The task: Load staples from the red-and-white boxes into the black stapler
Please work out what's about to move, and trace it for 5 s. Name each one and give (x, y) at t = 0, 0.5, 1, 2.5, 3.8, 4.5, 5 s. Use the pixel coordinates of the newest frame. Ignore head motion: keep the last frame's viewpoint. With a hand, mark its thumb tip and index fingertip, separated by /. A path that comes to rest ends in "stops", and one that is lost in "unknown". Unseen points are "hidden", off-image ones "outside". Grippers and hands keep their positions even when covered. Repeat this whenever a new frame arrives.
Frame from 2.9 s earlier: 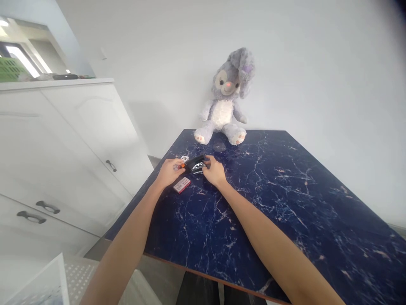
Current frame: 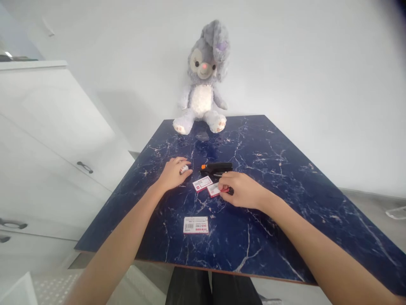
red-and-white staple box: (214, 190) (220, 194) hidden (220, 178) (213, 174) (213, 174) (217, 183)
red-and-white staple box: (202, 183) (203, 181) (198, 180) (209, 188) stops
red-and-white box with stapler picture: (184, 169) hidden hidden (192, 197) stops
left hand: (190, 169)/(191, 164) (206, 189)/(204, 179) (203, 179)/(209, 167) (208, 178)/(210, 172) (206, 174)/(205, 164) (207, 173)/(206, 166) (213, 186)/(215, 170)
right hand: (222, 192)/(223, 193) (214, 201)/(214, 196) (221, 210)/(221, 205) (228, 186)/(225, 171) (226, 186)/(223, 178) (225, 181)/(223, 182) (231, 174)/(231, 181)

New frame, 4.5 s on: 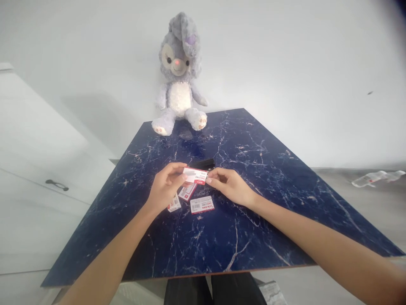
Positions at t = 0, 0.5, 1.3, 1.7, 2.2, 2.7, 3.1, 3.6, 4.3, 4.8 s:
red-and-white staple box: (195, 175) (200, 183) (199, 185) (199, 189) (196, 186) (200, 186) (201, 190) (198, 192) (175, 181) (178, 185)
left hand: (188, 176)/(187, 168) (196, 188)/(197, 170) (198, 194)/(203, 180) (197, 197)/(203, 170) (198, 194)/(202, 174) (200, 192)/(201, 176) (200, 193)/(203, 176) (199, 190)/(202, 184) (173, 171)/(172, 170) (182, 174)/(186, 171)
right hand: (207, 180)/(207, 181) (213, 173)/(214, 179) (215, 174)/(207, 172) (215, 179)/(205, 174) (222, 164)/(215, 164) (208, 177)/(206, 177) (209, 179)/(206, 182) (208, 190)/(199, 187) (227, 169)/(221, 167) (214, 174)/(212, 169)

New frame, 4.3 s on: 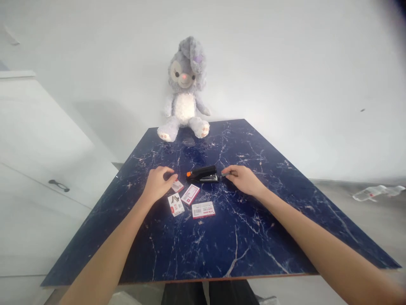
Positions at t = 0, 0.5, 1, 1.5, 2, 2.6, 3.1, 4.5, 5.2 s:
left hand: (176, 175)/(175, 174) (185, 178)/(189, 176) (185, 181)/(189, 176) (187, 180)/(189, 173) (185, 179)/(187, 173) (185, 181)/(187, 174) (185, 181)/(188, 175) (186, 182)/(187, 171) (188, 183)/(188, 172)
right hand: (228, 175)/(222, 174) (215, 180)/(214, 176) (216, 179)/(216, 177) (224, 178)/(223, 175) (231, 175)/(227, 173) (227, 173)/(224, 172) (224, 178)/(221, 178) (234, 173)/(229, 170) (220, 189)/(214, 161)

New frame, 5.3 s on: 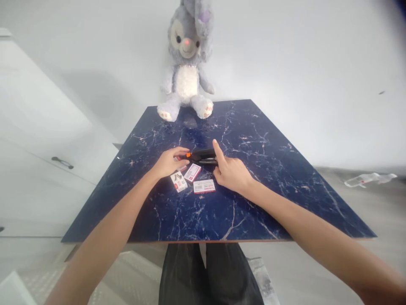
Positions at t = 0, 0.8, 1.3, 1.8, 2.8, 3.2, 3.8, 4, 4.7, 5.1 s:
black stapler with orange button: (202, 156) (214, 154) (218, 153) (214, 154) (214, 154) (214, 154) (214, 154) (214, 154) (213, 156) (209, 164)
red-and-white staple box with barcode: (204, 186) (204, 186) (204, 186) (204, 191) (203, 201) (208, 200) (201, 176) (201, 180) stops
red-and-white staple box: hidden (182, 169) (181, 166) (192, 166) (188, 180) (186, 181) (185, 166) (194, 168) (199, 171) (198, 172)
red-and-white staple box: (192, 172) (198, 176) (196, 175) (196, 175) (197, 183) (195, 186) hidden hidden hidden hidden
left hand: (189, 163)/(190, 151) (193, 176)/(196, 162) (182, 158)/(184, 155) (194, 169)/(200, 163) (199, 190)/(206, 183) (187, 194)/(203, 183) (191, 176)/(196, 154) (199, 178)/(201, 152) (204, 183)/(201, 154) (204, 187)/(206, 154)
right hand: (220, 168)/(215, 142) (212, 164)/(212, 145) (219, 169)/(212, 159) (205, 198)/(203, 194) (211, 212)/(210, 211) (215, 215)/(210, 203) (205, 186)/(200, 178) (212, 175)/(213, 171) (213, 166)/(217, 150) (208, 176)/(212, 159)

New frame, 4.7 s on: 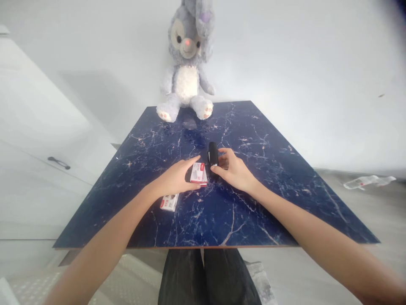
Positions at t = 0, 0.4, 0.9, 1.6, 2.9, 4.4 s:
black stapler with orange button: (213, 158) (208, 166) (208, 168) (206, 165) (216, 158) (271, 136)
red-and-white staple box with barcode: (200, 184) (200, 184) (200, 184) (200, 184) (212, 178) hidden
red-and-white staple box: (199, 173) (197, 173) (198, 173) (196, 173) (207, 173) hidden
red-and-white staple box: hidden hidden hidden (196, 184) (207, 175) hidden
red-and-white box with stapler picture: (169, 202) (169, 202) (169, 202) (172, 187) (207, 161) hidden
left hand: (203, 185)/(201, 155) (203, 189)/(205, 155) (202, 188)/(201, 154) (174, 197)/(183, 168) (207, 181)/(203, 147) (192, 147)/(195, 135)
right hand: (213, 168)/(217, 151) (208, 178)/(212, 160) (207, 178)/(209, 158) (206, 178)/(208, 157) (219, 160)/(220, 146) (248, 140)/(260, 120)

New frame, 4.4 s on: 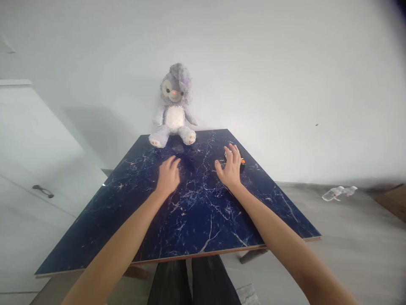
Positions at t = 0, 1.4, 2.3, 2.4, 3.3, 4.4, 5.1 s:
black stapler with orange button: (242, 160) (242, 160) (242, 160) (242, 160) (226, 157) (160, 166) (161, 166)
red-and-white staple box: hidden hidden (230, 161) (230, 161) (230, 161) (149, 165) (150, 165)
left hand: (177, 168)/(180, 159) (171, 165)/(163, 152) (193, 186)/(194, 169) (193, 186)/(190, 166) (173, 172)/(171, 160) (152, 171)/(148, 161) (151, 171)/(148, 162)
right hand: (218, 161)/(224, 147) (211, 162)/(218, 145) (197, 187)/(191, 172) (197, 185)/(193, 169) (226, 157)/(224, 159) (172, 167)/(165, 160) (173, 165)/(169, 161)

